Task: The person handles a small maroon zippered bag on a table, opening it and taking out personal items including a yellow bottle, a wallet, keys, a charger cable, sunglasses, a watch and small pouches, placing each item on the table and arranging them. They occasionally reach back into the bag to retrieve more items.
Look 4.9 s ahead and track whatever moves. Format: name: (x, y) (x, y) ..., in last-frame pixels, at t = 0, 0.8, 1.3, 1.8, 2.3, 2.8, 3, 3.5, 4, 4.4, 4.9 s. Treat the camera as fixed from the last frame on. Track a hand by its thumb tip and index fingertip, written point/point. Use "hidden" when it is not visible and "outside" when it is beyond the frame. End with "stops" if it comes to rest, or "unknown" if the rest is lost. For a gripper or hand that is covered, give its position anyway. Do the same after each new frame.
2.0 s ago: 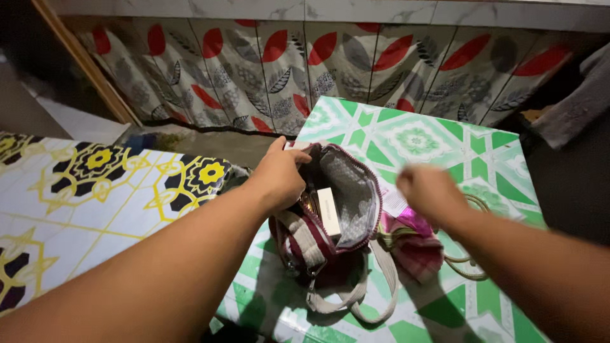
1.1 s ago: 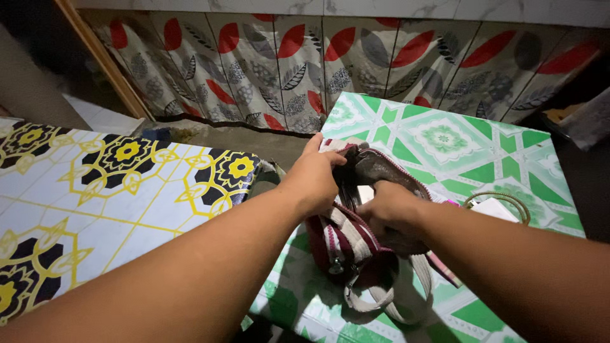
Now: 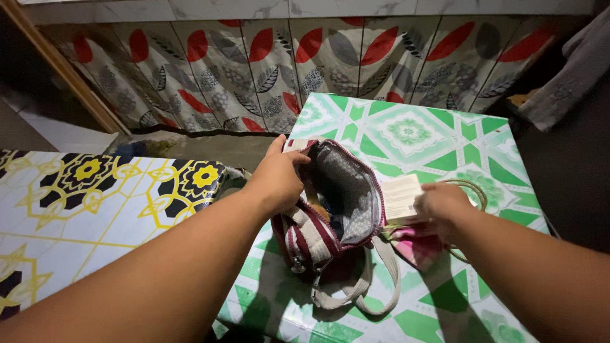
maroon zippered bag: (329, 205) (322, 220) (324, 221) (327, 210) (325, 207) (323, 222) (327, 219) (325, 211) (327, 217) (340, 210) (340, 210)
dark sunglasses: hidden hidden (326, 154) (411, 98) (378, 200) (385, 207) stops
keys with tan keychain: hidden hidden hidden hidden hidden hidden hidden hidden (321, 190) (390, 116) (452, 154)
left hand: (294, 186)/(308, 164) (288, 201)/(307, 171) (293, 198)/(307, 160) (292, 195)/(308, 163) (293, 191)/(303, 164) (306, 197)/(309, 170) (299, 204)/(308, 171) (295, 207)/(312, 172) (312, 191)/(316, 166) (382, 156)/(379, 131) (415, 172)/(416, 165)
right hand: (417, 198)/(419, 188) (328, 215)/(331, 189) (332, 175)/(327, 145) (422, 91)/(422, 70) (388, 202)/(377, 177) (328, 196)/(319, 193) (335, 234)/(315, 225) (335, 236)/(334, 233) (339, 191)/(339, 194) (419, 101)/(405, 107) (462, 146)/(450, 153)

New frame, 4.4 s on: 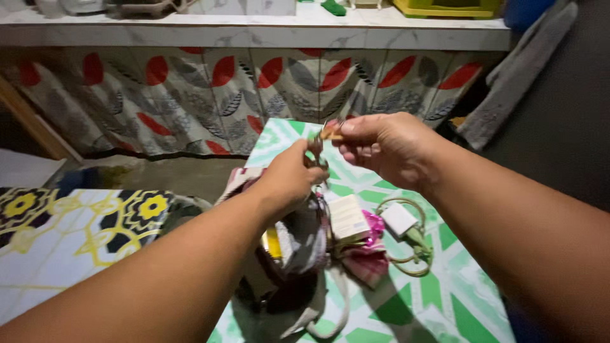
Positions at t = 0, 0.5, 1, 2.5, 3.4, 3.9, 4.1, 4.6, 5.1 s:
maroon zippered bag: (281, 243) (281, 243) (281, 243) (278, 230) (273, 234) (281, 229) (275, 230) (271, 231) (276, 229)
keys with tan keychain: (326, 138) (388, 170) (389, 209) (380, 217) stops
yellow bottle with white cap: (274, 243) hidden hidden (267, 222) (372, 143) (390, 178) (381, 174) (364, 174) (364, 174)
left hand: (324, 175)/(322, 151) (357, 187)/(359, 181) (354, 200)/(357, 193) (232, 228)/(246, 194) (295, 162)/(297, 146) (291, 176)/(293, 164) (272, 179)/(274, 167) (216, 175)/(213, 193) (249, 209)/(244, 211)
right hand: (347, 125)/(337, 130) (396, 162)/(387, 169) (396, 203)/(389, 202) (262, 244)/(289, 235) (380, 130)/(383, 137) (384, 174)/(392, 151) (371, 165)/(379, 144) (332, 147)/(343, 128) (272, 193)/(258, 167)

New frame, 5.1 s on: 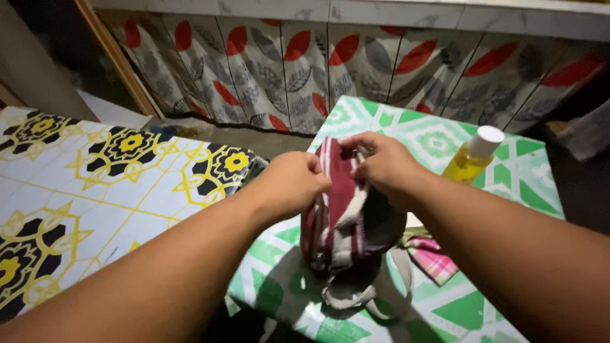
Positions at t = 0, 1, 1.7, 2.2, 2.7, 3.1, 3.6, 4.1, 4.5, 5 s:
maroon zippered bag: (345, 210) (349, 210) (347, 218) (345, 218) (350, 212) (344, 209) (357, 209) (356, 210) (361, 208) (362, 197)
small clear bottle with red cap: hidden hidden (325, 203) (325, 203) (329, 200) (428, 119) (429, 163) (424, 168) (437, 153) (437, 153)
pink rectangular lipstick: hidden hidden hidden hidden hidden hidden (342, 194) (342, 194) (365, 182) (399, 164)
left hand: (330, 184)/(322, 186) (331, 197)/(319, 203) (330, 177)/(316, 154) (302, 181)/(321, 161) (307, 179)/(324, 159) (334, 121)/(338, 121) (328, 141)/(334, 138) (318, 139)/(324, 138) (353, 196)/(344, 200) (329, 208)/(328, 202)
right hand: (351, 173)/(340, 145) (345, 170)/(362, 138) (356, 196)/(357, 166) (349, 187)/(333, 170) (348, 202)/(346, 191) (465, 87)/(459, 84) (438, 156)/(431, 148) (425, 152)/(430, 139) (388, 195)/(378, 184) (393, 210)/(383, 200)

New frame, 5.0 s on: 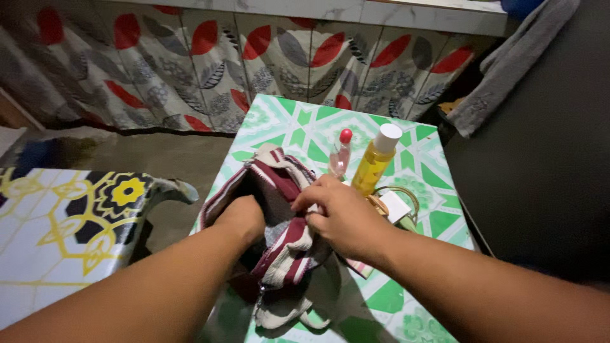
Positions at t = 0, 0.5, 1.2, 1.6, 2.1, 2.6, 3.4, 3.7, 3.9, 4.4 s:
maroon zippered bag: (270, 219) (290, 230) (290, 230) (290, 230) (290, 230) (290, 230) (290, 230) (279, 222) (273, 224) (306, 234)
pink rectangular lipstick: (305, 176) (337, 152) (387, 232) (407, 239) stops
black smartwatch: hidden hidden hidden hidden (276, 172) (380, 221) (367, 249) stops
small spray bottle with black top: hidden hidden hidden hidden (271, 255) hidden hidden hidden hidden (327, 135)
left hand: (257, 218)/(255, 211) (338, 151)/(334, 163) (267, 224)/(259, 229) (272, 225)/(264, 231) (294, 155)/(286, 174) (357, 214)/(341, 214) (295, 178)/(290, 176) (272, 234)/(265, 230) (273, 208)/(264, 201) (340, 123)/(320, 115)
right hand: (310, 220)/(300, 210) (333, 165)/(323, 156) (398, 230)/(387, 209) (363, 179)/(349, 158) (336, 186)/(308, 137) (409, 224)/(394, 211) (353, 198)/(333, 181) (310, 222)/(290, 212) (318, 226)/(300, 219) (325, 169)/(319, 136)

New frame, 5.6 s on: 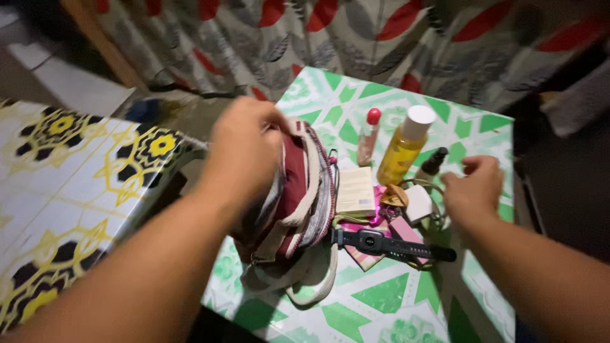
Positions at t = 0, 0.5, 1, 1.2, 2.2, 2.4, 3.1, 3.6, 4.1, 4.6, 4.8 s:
maroon zippered bag: (286, 195) (280, 192) (276, 186) (278, 180) (259, 168) (259, 168) (259, 168) (277, 192) (275, 199) (269, 193) (259, 195)
yellow bottle with white cap: (405, 147) (405, 147) (405, 147) (405, 147) (405, 147) (405, 147) (426, 143) (401, 96) (223, 168) (222, 197) (227, 197)
left hand: (276, 132)/(287, 124) (269, 172)/(257, 161) (203, 162)/(203, 152) (216, 150)/(219, 141) (328, 108)/(328, 100) (397, 173)/(398, 169) (383, 200)/(385, 194) (250, 170)/(258, 130) (245, 164)/(255, 126) (238, 171)/(250, 132) (235, 173)/(247, 130)
right hand: (442, 174)/(466, 160) (319, 180)/(308, 154) (319, 186)/(308, 158) (318, 168)/(307, 142) (391, 158)/(388, 150) (433, 166)/(445, 145) (418, 132)/(442, 118) (469, 55)/(458, 80) (260, 163)/(272, 130) (267, 225)/(238, 200) (261, 229)/(248, 219)

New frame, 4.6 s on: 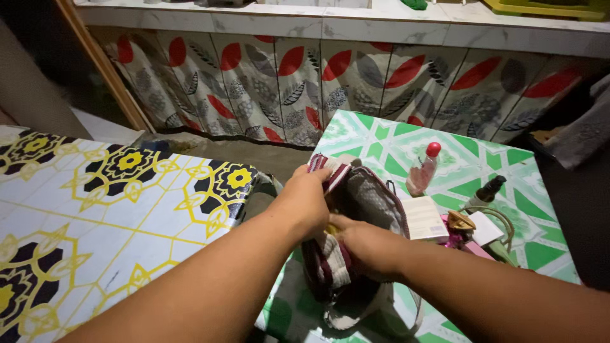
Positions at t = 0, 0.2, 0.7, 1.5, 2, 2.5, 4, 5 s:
maroon zippered bag: (353, 224) (353, 225) (373, 206) (373, 206) (373, 206) (356, 228) (356, 222) (358, 233)
pink and white packet: (450, 233) (450, 233) (450, 233) (450, 233) hidden hidden (410, 210) (389, 177)
small cream box: (424, 219) (424, 219) (424, 219) (408, 198) (468, 172) (363, 198) (353, 206) (353, 206)
yellow bottle with white cap: (332, 229) (335, 228) (348, 225) (371, 220) (371, 220) hidden hidden hidden
left hand: (323, 206)/(328, 171) (323, 207)/(328, 168) (430, 179)/(417, 153) (443, 231)/(415, 185) (492, 207)/(463, 141) (336, 215)/(328, 172) (330, 192)/(334, 170) (333, 197)/(343, 187)
right hand: (352, 256)/(320, 234) (347, 260)/(329, 252) (438, 185)/(425, 180) (526, 243)/(511, 232) (465, 163)/(455, 164) (374, 185)/(357, 171) (421, 237)/(429, 226) (396, 173)/(406, 176)

